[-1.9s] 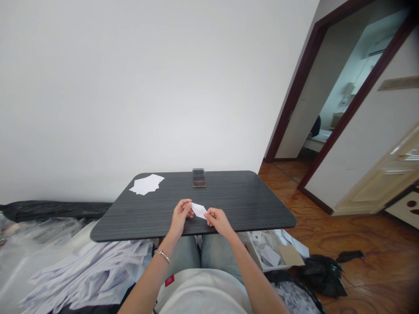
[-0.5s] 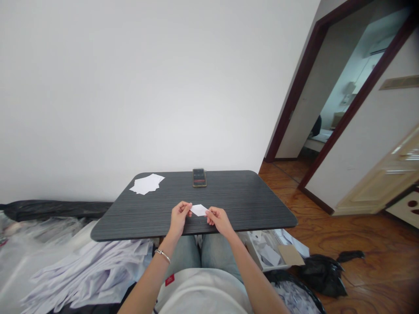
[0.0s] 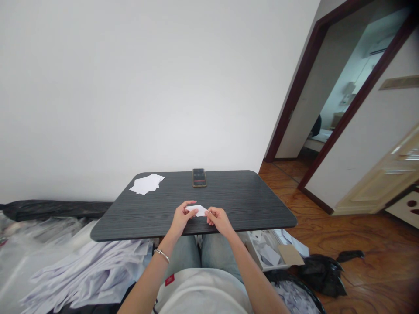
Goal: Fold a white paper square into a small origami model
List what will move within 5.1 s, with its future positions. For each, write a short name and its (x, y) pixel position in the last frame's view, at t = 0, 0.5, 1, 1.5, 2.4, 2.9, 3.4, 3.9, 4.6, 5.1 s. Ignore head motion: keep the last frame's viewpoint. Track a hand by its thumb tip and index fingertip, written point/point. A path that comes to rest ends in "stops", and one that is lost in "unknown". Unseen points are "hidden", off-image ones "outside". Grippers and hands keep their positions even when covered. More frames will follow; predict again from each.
left hand: (198, 210)/(197, 203) (191, 205)/(189, 203) (188, 203)/(189, 200) (197, 209)/(195, 206) (204, 216)/(203, 210) (198, 210)/(199, 206) (200, 211)/(202, 207) (197, 207)/(199, 205) (203, 214)/(198, 215) (201, 212)/(196, 211)

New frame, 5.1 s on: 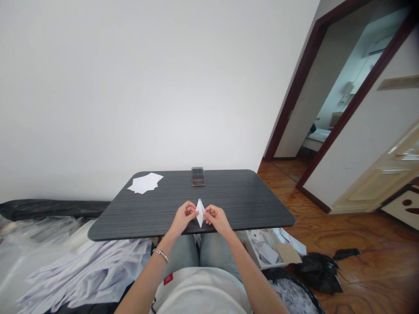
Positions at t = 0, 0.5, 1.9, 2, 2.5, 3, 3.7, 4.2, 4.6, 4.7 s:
right hand: (203, 213)/(205, 215) (202, 213)/(205, 216) (205, 212)/(206, 216) (204, 212)/(205, 215) (204, 210)/(206, 214) (204, 212)/(205, 214) (204, 211)/(207, 211) (203, 211)/(204, 207) (205, 208)/(204, 212) (205, 208)/(204, 212)

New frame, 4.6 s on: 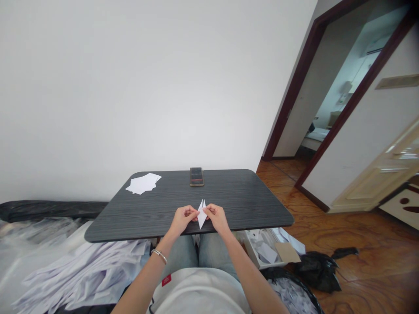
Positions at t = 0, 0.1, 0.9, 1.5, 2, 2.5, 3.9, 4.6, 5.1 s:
left hand: (200, 213)/(198, 216) (200, 213)/(198, 215) (200, 212)/(199, 213) (199, 211)/(196, 213) (198, 210)/(195, 212) (197, 211)/(193, 215) (196, 211)/(194, 212) (195, 209)/(193, 213) (193, 207)/(190, 211)
right hand: (203, 209)/(203, 213) (204, 209)/(203, 213) (201, 211)/(203, 215) (199, 214)/(201, 215) (201, 213)/(201, 215) (200, 214)/(200, 216) (200, 213)/(202, 220) (199, 215)/(200, 221) (196, 218)/(198, 220)

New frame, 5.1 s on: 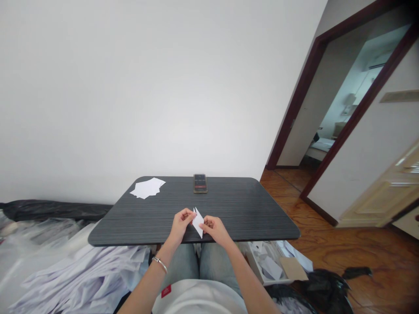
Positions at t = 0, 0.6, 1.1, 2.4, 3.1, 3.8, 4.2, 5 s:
left hand: (197, 214)/(194, 218) (203, 219)/(203, 217) (199, 216)/(200, 216) (198, 216)/(197, 211) (202, 221)/(201, 217) (202, 221)/(202, 215) (203, 222)/(203, 216) (201, 218)/(201, 215)
right hand: (200, 225)/(201, 227) (204, 220)/(205, 224) (203, 222)/(204, 226) (202, 222)/(204, 226) (202, 222)/(201, 221) (206, 218)/(208, 228) (211, 214)/(214, 223) (201, 223)/(202, 225)

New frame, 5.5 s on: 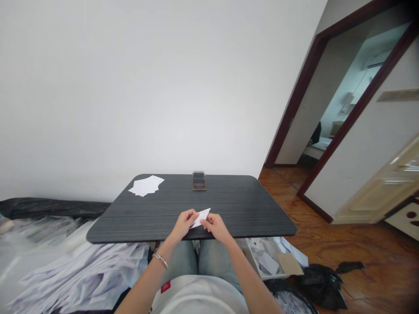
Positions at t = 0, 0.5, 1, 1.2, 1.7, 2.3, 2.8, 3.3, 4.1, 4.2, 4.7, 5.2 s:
left hand: (200, 214)/(196, 222) (200, 215)/(196, 222) (201, 215)/(197, 221) (205, 224)/(203, 215) (203, 221)/(202, 214) (195, 209)/(201, 214) (194, 209)/(196, 213) (192, 209)/(193, 209) (193, 211)/(193, 209) (195, 213)/(194, 208) (196, 213)/(195, 211) (198, 215)/(198, 213)
right hand: (201, 220)/(202, 226) (204, 216)/(203, 220) (209, 212)/(209, 224) (210, 211)/(209, 222) (213, 210)/(212, 219) (216, 208)/(213, 218) (208, 214)/(209, 222) (207, 215)/(207, 223) (209, 213)/(208, 221) (208, 214)/(207, 222) (210, 212)/(205, 220) (206, 216)/(206, 221)

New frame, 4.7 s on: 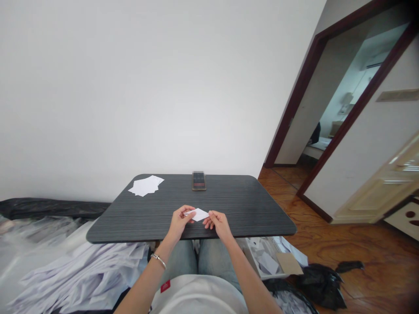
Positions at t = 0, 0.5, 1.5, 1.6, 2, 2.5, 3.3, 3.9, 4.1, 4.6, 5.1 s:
folded white paper origami: (199, 215) (199, 216) (204, 218) (205, 219) (204, 219) (203, 221) (204, 221) (203, 225) (203, 225) (202, 227) (203, 230)
left hand: (195, 213)/(195, 210) (198, 214)/(198, 212) (199, 221)/(198, 222) (199, 221)/(197, 223) (191, 214)/(191, 216) (198, 220)/(196, 213) (199, 222)/(199, 224) (201, 221)/(197, 227) (204, 224)/(203, 224) (203, 224)/(205, 223) (205, 227)/(206, 225)
right hand: (210, 211)/(205, 220) (206, 215)/(205, 220) (211, 221)/(212, 213) (212, 221)/(211, 216) (213, 224)/(211, 221) (218, 217)/(212, 215) (210, 224)/(212, 225) stops

